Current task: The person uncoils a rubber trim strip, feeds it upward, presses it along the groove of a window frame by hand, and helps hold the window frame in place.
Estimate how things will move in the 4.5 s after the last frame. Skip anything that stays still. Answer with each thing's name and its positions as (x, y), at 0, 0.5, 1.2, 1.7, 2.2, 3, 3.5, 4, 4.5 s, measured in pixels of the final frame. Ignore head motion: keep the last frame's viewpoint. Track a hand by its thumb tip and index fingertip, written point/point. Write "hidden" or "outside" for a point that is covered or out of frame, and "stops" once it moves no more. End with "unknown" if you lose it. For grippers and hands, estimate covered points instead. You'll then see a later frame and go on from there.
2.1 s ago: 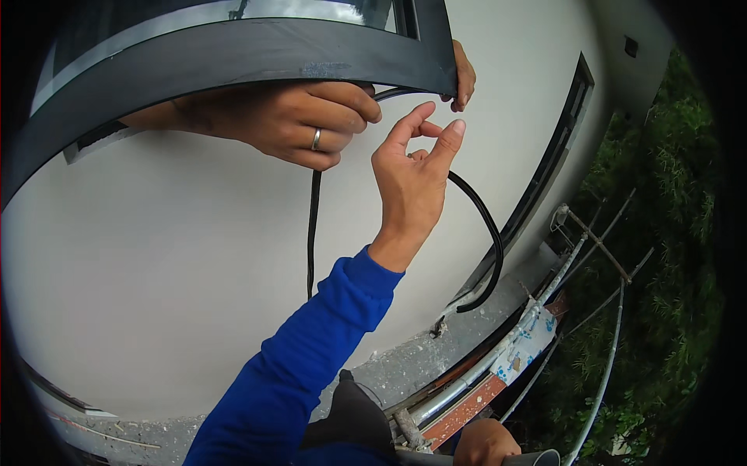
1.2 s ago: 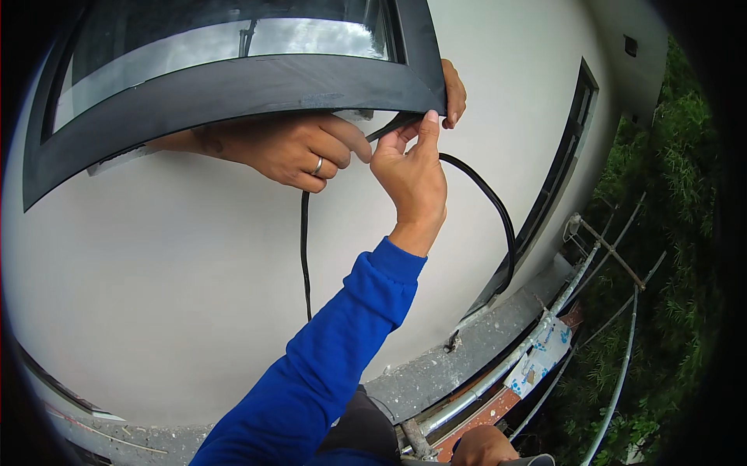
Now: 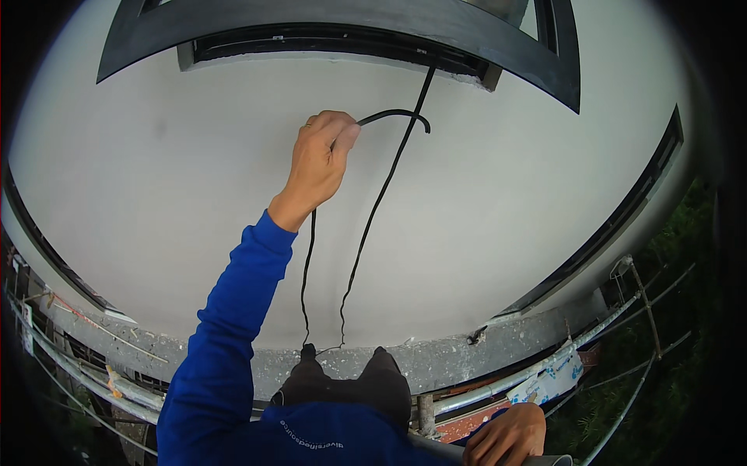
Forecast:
black rubber trim strip: (312, 245) (329, 231) (285, 249) (276, 229) (220, 275) (212, 281) (219, 277) (216, 288) (223, 276)
left hand: (357, 128)/(348, 142) (372, 87)/(358, 94) (377, 238)/(379, 259) (290, 265)/(292, 274) (127, 116)/(146, 104) (119, 85)/(118, 78) (119, 78)/(128, 69) (119, 92)/(128, 88) (121, 73)/(129, 70)
right hand: outside outside (492, 341)/(454, 317) (552, 464)/outside (549, 465)/outside (547, 465)/outside (549, 465)/outside (547, 465)/outside (298, 165)/(290, 164)

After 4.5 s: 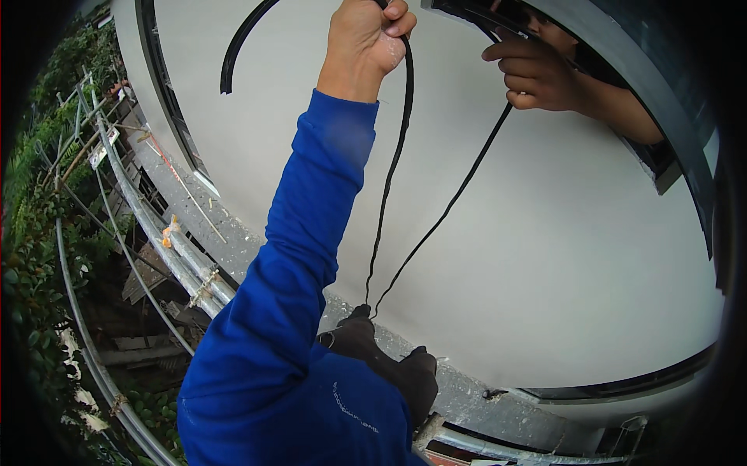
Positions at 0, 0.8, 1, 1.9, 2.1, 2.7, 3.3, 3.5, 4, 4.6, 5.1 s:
black rubber trim strip: (383, 210) (367, 216) (374, 217) (375, 218) (368, 217) (372, 208) (377, 213) (377, 203) (493, 202) (474, 237) (488, 219)
left hand: outside outside outside outside outside outside outside outside (486, 205)/(477, 220) (390, 28)/(411, 40) outside
right hand: (527, 159)/(518, 154) (548, 103)/(567, 111) (557, 102)/(572, 106) (559, 108)/(572, 107) (565, 116)/(576, 114) outside outside outside (541, 398)/(512, 363) (470, 366)/(472, 344) (450, 368)/(454, 348)

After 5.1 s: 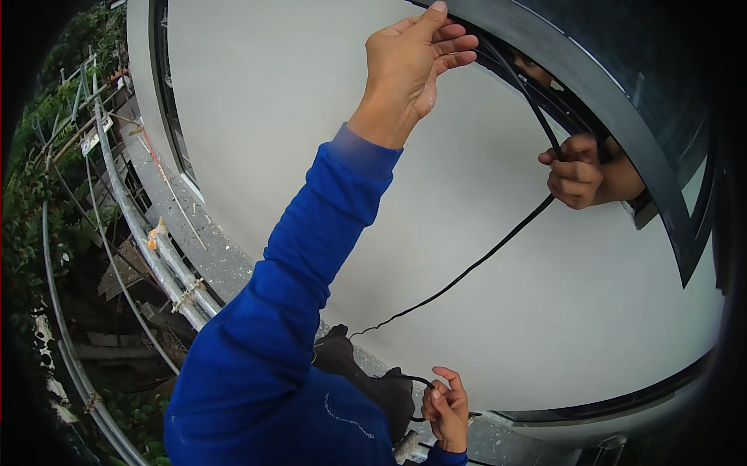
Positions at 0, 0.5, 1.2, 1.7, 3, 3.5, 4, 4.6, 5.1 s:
black rubber trim strip: (484, 257) (485, 254) (481, 255) (482, 257) (477, 264) (477, 263) (474, 262) (460, 243) (474, 249)
left hand: (438, 2)/(447, 23) (443, 8)/(440, 16) (438, 15)/(446, 22) (471, 21)/(474, 31) (522, 47)/(514, 52) (543, 60)/(534, 65) outside/(406, 1) (459, 35)/(464, 48) (462, 16)/(469, 27)

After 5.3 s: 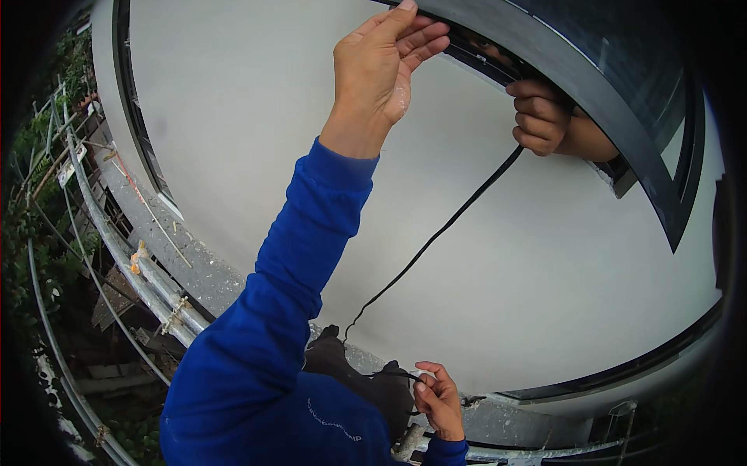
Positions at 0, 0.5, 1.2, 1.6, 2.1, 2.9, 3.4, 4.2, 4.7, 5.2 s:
black rubber trim strip: (438, 234) (443, 240) (441, 237) (442, 238) (446, 238) (451, 233) (447, 238) (442, 236) (443, 247) (451, 249)
left hand: (405, 3)/(416, 14) (411, 4)/(419, 13) (429, 13)/(436, 24) (457, 18)/(461, 26) (450, 25)/(462, 23) (457, 30)/(468, 30) (469, 25)/(460, 26) (493, 35)/(486, 43) (484, 33)/(484, 41) (483, 29)/(486, 38)
right hand: (418, 384)/(418, 366) (416, 385)/(416, 367) (418, 384)/(419, 367) (416, 386)/(417, 368) (412, 387)/(414, 368) (411, 385)/(412, 368) (412, 387)/(414, 368) (416, 383)/(421, 367) (453, 399)/(456, 392) (454, 415)/(457, 403)

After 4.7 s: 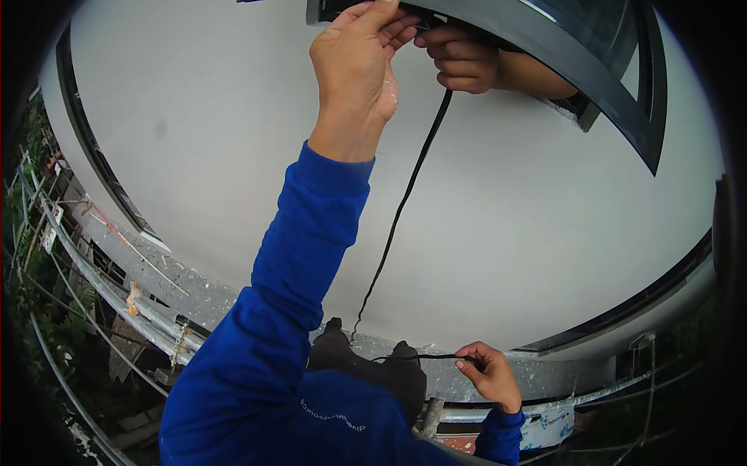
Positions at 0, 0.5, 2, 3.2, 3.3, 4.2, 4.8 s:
black rubber trim strip: (398, 213) (409, 214) (381, 223) (465, 235) (459, 230) (435, 226) (439, 221)
right hand: (458, 364)/(460, 356) (465, 380)/(465, 366) (480, 88)/(471, 109) (544, 80)/(530, 92) (560, 69)/(542, 83) (500, 52)/(465, 51) (500, 47)/(470, 50)

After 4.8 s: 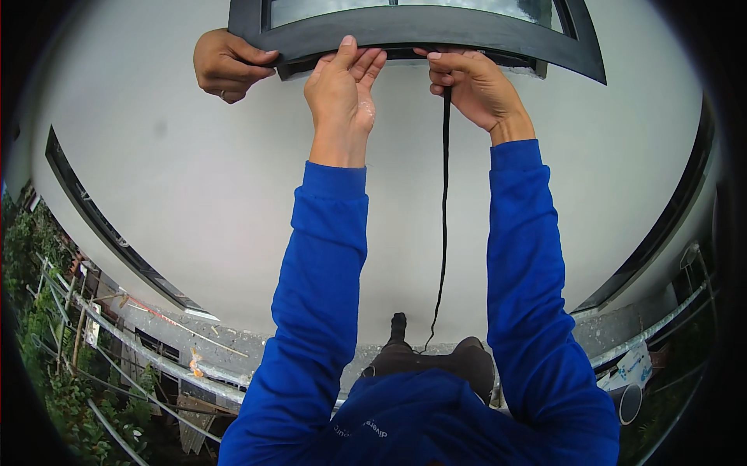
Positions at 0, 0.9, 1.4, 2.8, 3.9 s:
black rubber trim strip: (445, 198) (422, 196) (452, 259) (460, 215) (474, 299)
left hand: (350, 41)/(353, 46) (362, 42)/(365, 47) (361, 41)/(364, 48) (398, 39)/(396, 43) (405, 37)/(404, 43)
right hand: (434, 46)/(417, 57) (433, 62)/(439, 78) (456, 59)/(442, 60) (440, 35)/(435, 43) (470, 42)/(463, 48)

